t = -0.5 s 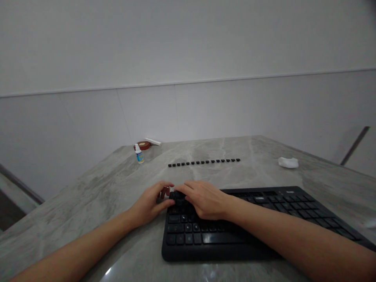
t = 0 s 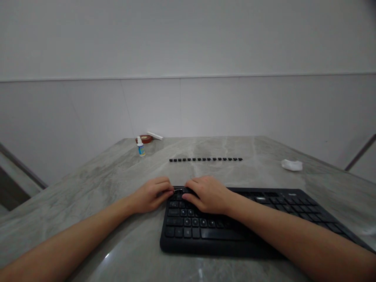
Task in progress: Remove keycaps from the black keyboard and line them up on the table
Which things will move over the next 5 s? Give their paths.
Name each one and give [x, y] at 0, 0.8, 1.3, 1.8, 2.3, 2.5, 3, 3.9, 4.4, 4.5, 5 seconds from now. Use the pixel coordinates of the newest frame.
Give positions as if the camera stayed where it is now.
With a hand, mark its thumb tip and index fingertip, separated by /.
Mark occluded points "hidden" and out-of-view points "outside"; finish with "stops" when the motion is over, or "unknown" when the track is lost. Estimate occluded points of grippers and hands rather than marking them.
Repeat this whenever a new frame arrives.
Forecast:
left hand: [171, 192]/[172, 197] [169, 198]/[166, 202] [169, 198]/[168, 202] [169, 197]/[169, 203] [168, 200]/[167, 205] [168, 197]/[168, 202] [169, 194]/[171, 198] [172, 198]/[172, 199] [172, 198]/[171, 199] [172, 198]/[171, 199] [173, 198]/[176, 198]
right hand: [184, 196]/[188, 192] [188, 199]/[177, 193] [188, 201]/[179, 194] [188, 204]/[179, 196] [187, 209]/[179, 202] [188, 207]/[178, 200] [186, 203]/[180, 196] [181, 196]/[188, 195] [183, 197]/[185, 196] stops

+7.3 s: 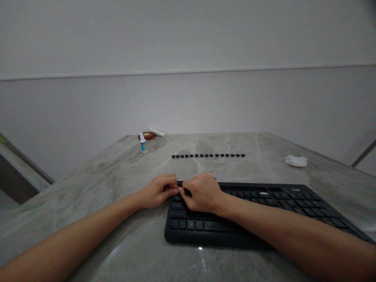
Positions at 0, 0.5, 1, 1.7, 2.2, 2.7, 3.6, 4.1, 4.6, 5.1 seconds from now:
black keycap puller: [187, 192] [197, 185] [198, 189] stops
black keycap: hidden [179, 189] [175, 189] [175, 186] [169, 173] [172, 160] stops
left hand: [179, 190]/[171, 194] [180, 189]/[176, 194] [173, 190]/[175, 191] [174, 189]/[182, 178] [168, 175]/[169, 176] [174, 163]/[175, 164] [171, 158]/[171, 160] [164, 159]/[168, 157] [169, 161]/[171, 159] [168, 162]/[172, 158]
right hand: [182, 190]/[188, 193] [191, 180]/[198, 187] [190, 188]/[199, 193] [190, 191]/[200, 196] stops

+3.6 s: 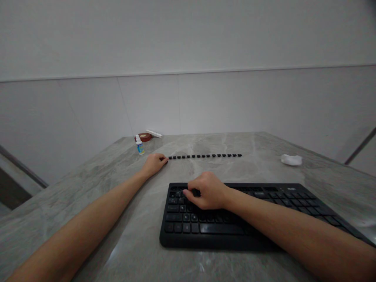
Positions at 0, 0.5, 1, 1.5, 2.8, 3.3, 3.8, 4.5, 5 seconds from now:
left hand: [168, 159]/[167, 162] [161, 161]/[164, 158] [165, 163]/[168, 160] [165, 164]/[169, 160] [166, 163]/[170, 156] [166, 163]/[171, 157] [166, 163]/[171, 157] [167, 164]/[171, 158] [161, 154]/[161, 158]

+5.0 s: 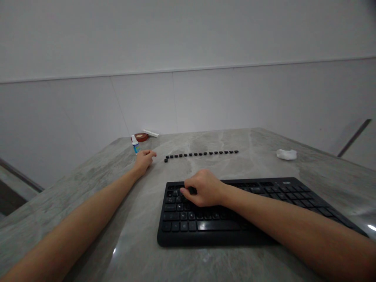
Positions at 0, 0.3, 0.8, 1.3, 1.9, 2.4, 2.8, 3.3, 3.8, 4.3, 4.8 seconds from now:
black keycap puller: [192, 190] [191, 192] [189, 193] [187, 196] [187, 192] [186, 195] [186, 189] stops
left hand: [158, 154]/[158, 158] [167, 169]/[164, 175] [172, 185]/[174, 186] [171, 195]/[168, 198] [173, 191]/[172, 196] [173, 190]/[176, 193] [175, 189]/[176, 193] [176, 188]/[176, 192] [177, 188]/[176, 192] [176, 189]/[176, 192] [176, 191]/[177, 193]
right hand: [183, 191]/[191, 195] [182, 192]/[190, 195] [181, 195]/[190, 194] [178, 195]/[187, 194] [179, 194]/[183, 192] [180, 195]/[183, 195] [179, 191]/[181, 191] [180, 191]/[183, 192] stops

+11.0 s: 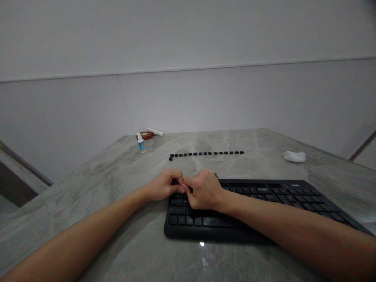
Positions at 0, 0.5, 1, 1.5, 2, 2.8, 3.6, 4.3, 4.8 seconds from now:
black keycap puller: [190, 190] [190, 189] [191, 188] [191, 190] [190, 191] [201, 181] stops
black keycap: hidden hidden hidden hidden hidden [184, 187] [184, 184] [179, 172] [178, 171]
left hand: [187, 190]/[180, 190] [186, 191]/[181, 191] [185, 191]/[182, 191] [185, 191]/[182, 191] [186, 192]/[185, 192] [183, 188]/[184, 191] [184, 182]/[184, 184] [177, 175]/[178, 174] [175, 173]/[182, 164]
right hand: [185, 188]/[188, 188] [186, 188]/[188, 188] [187, 188]/[191, 191] [186, 189]/[190, 193] [186, 189]/[190, 192] [193, 179]/[199, 186] stops

